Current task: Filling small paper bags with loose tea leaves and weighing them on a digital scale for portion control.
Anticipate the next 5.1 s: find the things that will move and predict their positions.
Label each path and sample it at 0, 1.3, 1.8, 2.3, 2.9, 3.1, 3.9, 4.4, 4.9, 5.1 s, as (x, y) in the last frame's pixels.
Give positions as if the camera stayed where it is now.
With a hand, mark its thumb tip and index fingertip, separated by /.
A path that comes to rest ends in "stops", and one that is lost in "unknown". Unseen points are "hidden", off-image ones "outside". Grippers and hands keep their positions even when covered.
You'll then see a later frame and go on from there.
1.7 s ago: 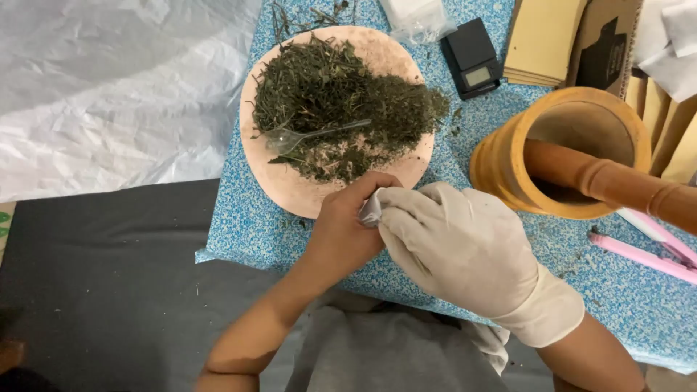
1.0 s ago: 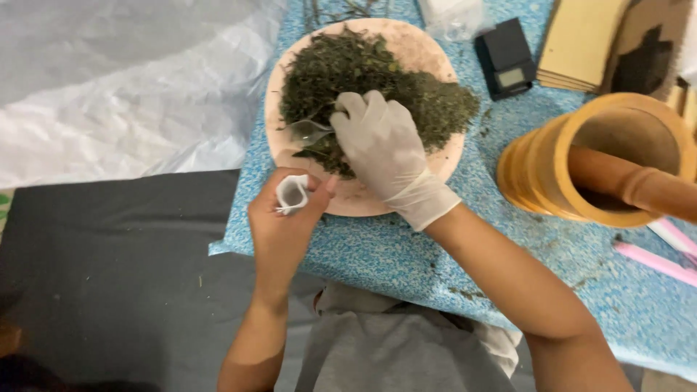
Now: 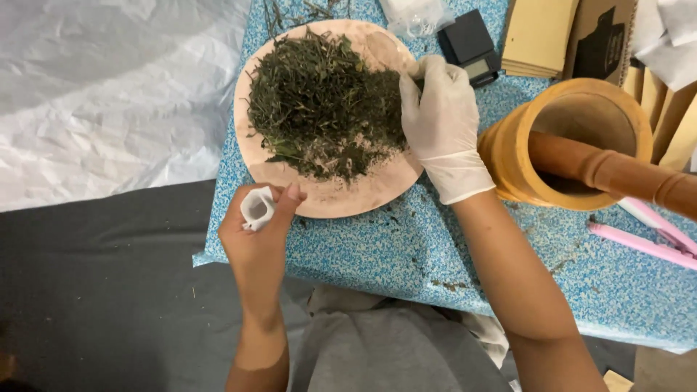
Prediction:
white paper tea bag: (257, 208) (246, 162) (283, 117) (237, 130) (304, 141) (309, 142) (325, 118) (312, 109) (345, 135) (350, 141)
clear plastic spoon: hidden (401, 141) (414, 106) (392, 132) (418, 137) (393, 145) (396, 145) (387, 149) (386, 149) (380, 150)
left hand: (293, 189)/(286, 204) (283, 141)/(275, 158) (319, 103)/(306, 117) (266, 107)/(260, 129) (331, 122)/(311, 126) (335, 124)/(318, 124) (352, 102)/(333, 96) (342, 98)/(324, 89) (364, 143)/(359, 119) (368, 137)/(364, 122)
right hand: (406, 77)/(416, 81) (410, 176)/(406, 156) (426, 138)/(420, 97) (406, 169)/(406, 138) (429, 159)/(425, 130) (410, 165)/(408, 148) (415, 158)/(417, 142) (414, 160)/(411, 143) (424, 170)/(416, 149) (413, 163)/(407, 140)

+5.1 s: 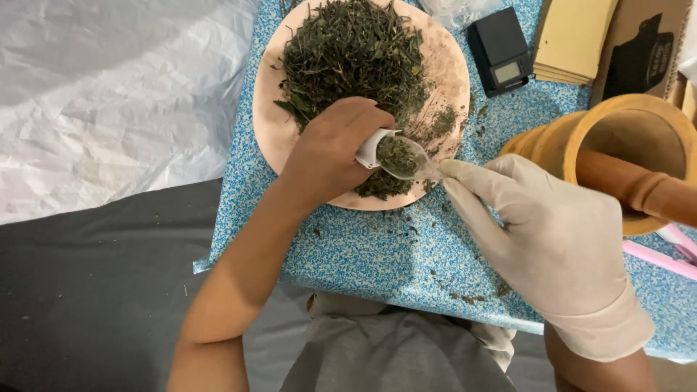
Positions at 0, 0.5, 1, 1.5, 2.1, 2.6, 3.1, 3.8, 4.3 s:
white paper tea bag: (372, 148) (379, 156) (365, 143) (345, 107) (322, 107) (325, 114) stops
clear plastic spoon: (416, 164) (429, 152) (445, 137) (467, 116) (445, 146) (419, 148) (414, 151) stops
wooden mortar with pestle: (615, 161) (615, 161) (615, 161) (615, 161) (615, 161) (615, 161) (615, 161) (617, 88) (662, 115)
black digital scale: (500, 51) (500, 51) (500, 51) (500, 51) (500, 51) (500, 51) (500, 51) (500, 51) (491, 26)
left hand: (392, 144)/(391, 129) (393, 139)/(394, 138) (396, 141)/(390, 120) (386, 114)/(379, 108) (364, 97)/(350, 101) (370, 99)/(353, 101) (371, 106)/(357, 107) stops
right hand: (451, 179)/(444, 153) (447, 144)/(451, 166) (374, 93)/(374, 94) (574, 95)/(541, 84) (480, 149)/(473, 136) (419, 199)/(450, 170) (561, 242)/outside (525, 117)/(692, 125) (482, 63)/(501, 35)

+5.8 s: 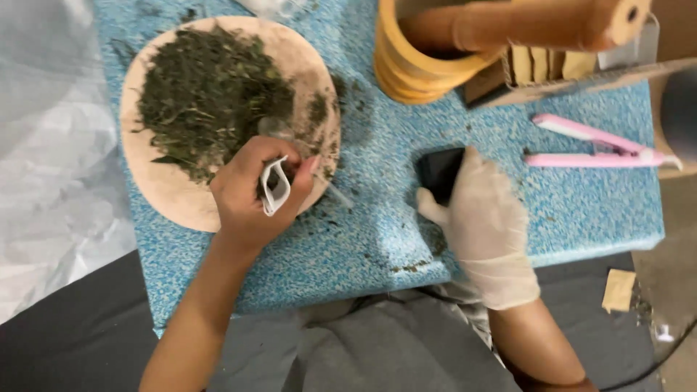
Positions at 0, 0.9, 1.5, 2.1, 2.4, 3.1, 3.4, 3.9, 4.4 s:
white paper tea bag: (274, 185) (359, 196) (365, 201) (371, 189) (350, 183) (353, 200) (365, 209) (396, 239) (419, 160)
black digital scale: (442, 174) (432, 172) (435, 167) (420, 174) (390, 178) (395, 180) (398, 171) stops
left hand: (311, 165)/(300, 166) (393, 188)/(373, 182) (397, 192)/(380, 185) (401, 174)/(382, 170) (379, 166)/(362, 162) (384, 182)/(372, 171) (389, 188)/(388, 178) (423, 215)/(425, 198) (399, 187)/(394, 160)
right hand: (416, 188)/(475, 157) (431, 210)/(435, 133) (433, 190)/(436, 123) (416, 215)/(412, 135) (392, 220)/(378, 138) (401, 226)/(388, 142) (410, 228)/(405, 147) (401, 229)/(407, 224) (446, 157)/(452, 152)

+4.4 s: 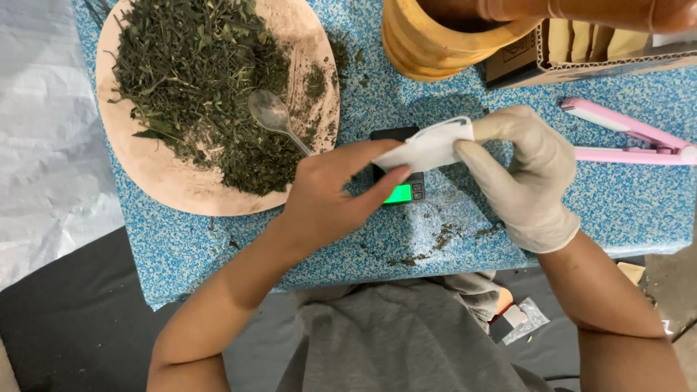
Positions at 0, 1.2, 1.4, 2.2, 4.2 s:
white paper tea bag: (427, 147) (410, 139) (410, 139) (410, 139) hidden
left hand: (403, 175)/(399, 143) (359, 135)/(361, 113) (356, 136)/(359, 114) (360, 137)/(363, 116) (221, 65)/(199, 31)
right hand: (460, 142)/(467, 137) (460, 110)/(462, 97) (467, 107)/(467, 97) (459, 111)/(457, 103) (361, 161)/(359, 133)

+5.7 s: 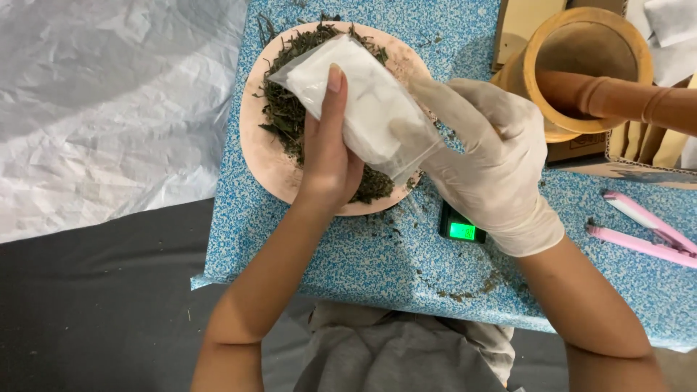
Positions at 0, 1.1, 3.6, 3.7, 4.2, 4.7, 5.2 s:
clear plastic pack of empty tea bags: (357, 106) (358, 106) (451, 17) stops
white paper tea bag: hidden hidden hidden hidden (450, 126) (438, 143) (449, 150)
left hand: (335, 77)/(348, 61) (338, 69)/(363, 67) unknown
right hand: (395, 120)/(422, 84) (433, 128)/(435, 122) (468, 8)/(458, 26) (453, 18)/(453, 36) (460, 134)/(479, 97) (463, 148)/(476, 136) (459, 156)/(476, 150)

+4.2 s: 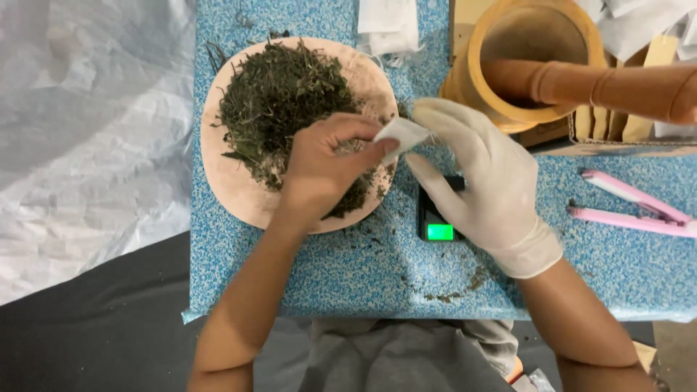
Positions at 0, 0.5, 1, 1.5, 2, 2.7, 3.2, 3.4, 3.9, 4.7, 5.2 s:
clear plastic spoon: hidden hidden hidden hidden hidden hidden hidden hidden hidden (346, 164) (371, 151)
white paper tea bag: (400, 137) (392, 155) (402, 162) (404, 159) (408, 150) (393, 167) (391, 171) (395, 173) (391, 165) (297, 121) (290, 117)
left hand: (391, 142)/(391, 134) (407, 162)/(402, 151) (408, 165)/(408, 151) (408, 165)/(403, 153) (411, 159)/(408, 143) (409, 170)/(416, 155) (411, 171)/(415, 156) (415, 176)/(418, 157) (406, 164)/(409, 143) (326, 106)/(314, 108) (320, 100)/(305, 104)
right hand: (409, 146)/(419, 108) (417, 157)/(426, 145) (412, 168)/(426, 161) (421, 149)/(429, 150) (419, 152)/(430, 150) (404, 171)/(403, 162) (404, 164)/(402, 158) (406, 162)/(410, 171) (411, 168)/(409, 165) (356, 178)/(378, 169) (386, 151)/(397, 148)

